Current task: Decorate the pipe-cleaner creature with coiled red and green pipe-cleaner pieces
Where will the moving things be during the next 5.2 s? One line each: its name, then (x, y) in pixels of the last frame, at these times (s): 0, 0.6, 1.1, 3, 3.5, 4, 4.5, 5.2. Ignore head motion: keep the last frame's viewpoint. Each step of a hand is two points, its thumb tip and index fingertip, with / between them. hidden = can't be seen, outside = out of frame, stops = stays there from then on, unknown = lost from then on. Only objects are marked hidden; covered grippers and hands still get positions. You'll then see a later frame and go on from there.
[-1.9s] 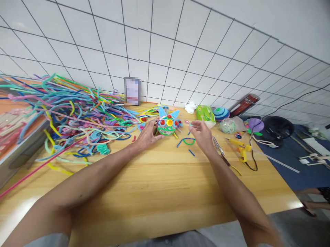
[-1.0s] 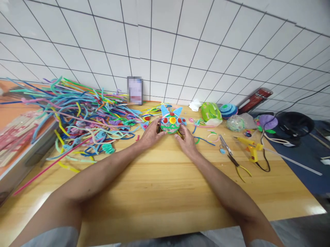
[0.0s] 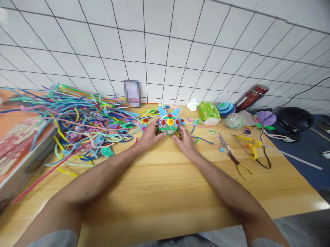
left hand: (166, 133)/(161, 117) (166, 133)/(162, 117) (166, 134)/(160, 117) (225, 201)/(219, 203) (207, 197)/(196, 196) (206, 193)/(195, 194) stops
right hand: (173, 135)/(176, 124) (173, 136)/(176, 124) (174, 136)/(177, 124) (163, 181)/(156, 184) (185, 152)/(186, 158) (198, 139)/(195, 136) (198, 139)/(196, 139) (198, 141)/(197, 138)

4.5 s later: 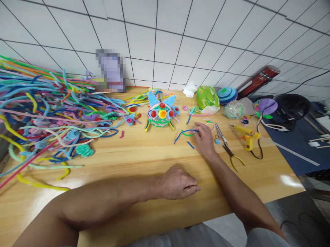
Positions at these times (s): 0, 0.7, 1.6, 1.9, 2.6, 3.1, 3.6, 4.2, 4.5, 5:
short green pipe cleaner: (187, 135) (187, 135) (186, 151) (186, 148) (184, 151) (171, 153) (171, 152) (167, 153) (163, 154) (165, 162)
long dark blue pipe cleaner: (191, 130) (194, 124) stops
left hand: (199, 190)/(187, 190) (199, 190)/(188, 190) (185, 147)/(183, 154) (191, 152)/(185, 157) (178, 153)/(175, 158) (166, 156)/(167, 158) (164, 153)/(166, 155) (160, 156)/(158, 160) stops
right hand: (193, 131)/(191, 131) (193, 134)/(192, 131) (188, 144)/(184, 145) (189, 143)/(185, 144) (183, 147)/(180, 144) (172, 153)/(170, 156) (170, 153)/(168, 154) (164, 154)/(163, 156) stops

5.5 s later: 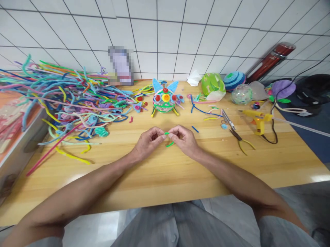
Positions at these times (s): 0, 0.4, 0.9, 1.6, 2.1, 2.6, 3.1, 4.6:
short green pipe cleaner: (171, 140) (170, 140) (170, 143) (170, 147) (179, 135) (181, 136) (177, 138) (177, 133)
left hand: (168, 136)/(164, 138) (165, 136)/(162, 140) (165, 134)/(162, 137) (153, 124)/(153, 129) (159, 127)/(156, 128) (165, 123)/(163, 127) (169, 130)/(171, 131) (167, 133)/(167, 136)
right hand: (168, 134)/(168, 135) (167, 135)/(168, 138) (167, 135)/(168, 138) (166, 136)/(165, 137) (171, 125)/(173, 127) (174, 128)/(175, 130) (171, 130)/(173, 132) (175, 132)/(173, 135)

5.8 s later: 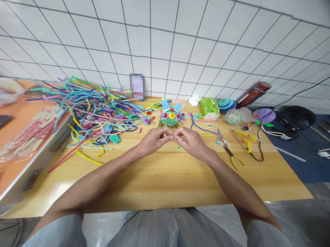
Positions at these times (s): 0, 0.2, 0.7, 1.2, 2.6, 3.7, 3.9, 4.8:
short green pipe cleaner: (180, 145) (178, 137) (175, 133) (176, 136) (171, 134) (169, 130) (169, 133) (169, 133)
left hand: (172, 137)/(170, 139) (170, 132)/(169, 134) (174, 121)/(170, 127) (174, 128)/(171, 130) (172, 126)/(168, 129) (172, 121)/(168, 126) (173, 123)/(169, 126) (173, 124)/(169, 126)
right hand: (177, 137)/(176, 139) (176, 129)/(175, 133) (176, 124)/(176, 128) (177, 127)/(177, 130) (175, 128)/(175, 131) (171, 126)/(173, 129) stops

